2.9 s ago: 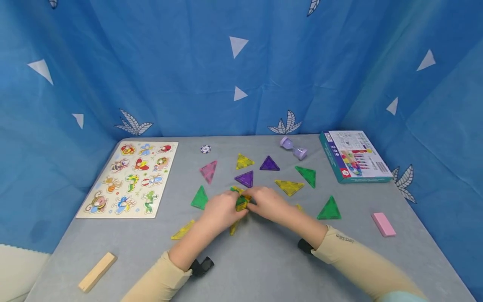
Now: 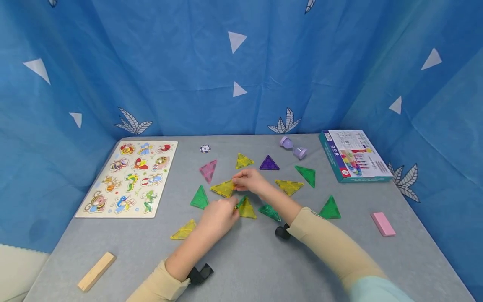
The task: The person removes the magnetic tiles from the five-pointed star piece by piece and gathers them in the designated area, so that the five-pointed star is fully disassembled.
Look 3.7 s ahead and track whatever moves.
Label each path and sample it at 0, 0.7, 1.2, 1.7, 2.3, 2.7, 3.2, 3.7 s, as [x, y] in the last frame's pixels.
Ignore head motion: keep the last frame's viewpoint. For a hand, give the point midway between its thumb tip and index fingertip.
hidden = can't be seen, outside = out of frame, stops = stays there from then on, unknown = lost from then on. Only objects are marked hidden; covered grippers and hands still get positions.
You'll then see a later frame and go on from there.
yellow triangular magnetic tile: [248, 210] [247, 209] [250, 197] [257, 193] [235, 222] stops
green triangular magnetic tile: [241, 202] [240, 201] [241, 191] [235, 187] [222, 182] [230, 189] [248, 206] [263, 196]
yellow triangular magnetic tile: hidden hidden [228, 208] [225, 206] [212, 202] [217, 207] [236, 220] [241, 200]
left hand: [235, 211] [234, 210] [231, 195] [221, 188] [209, 186] [216, 191] [239, 204] [234, 204]
right hand: [231, 181] [249, 190] [254, 192] [261, 189] [234, 214] [244, 185] [249, 204] [268, 194]

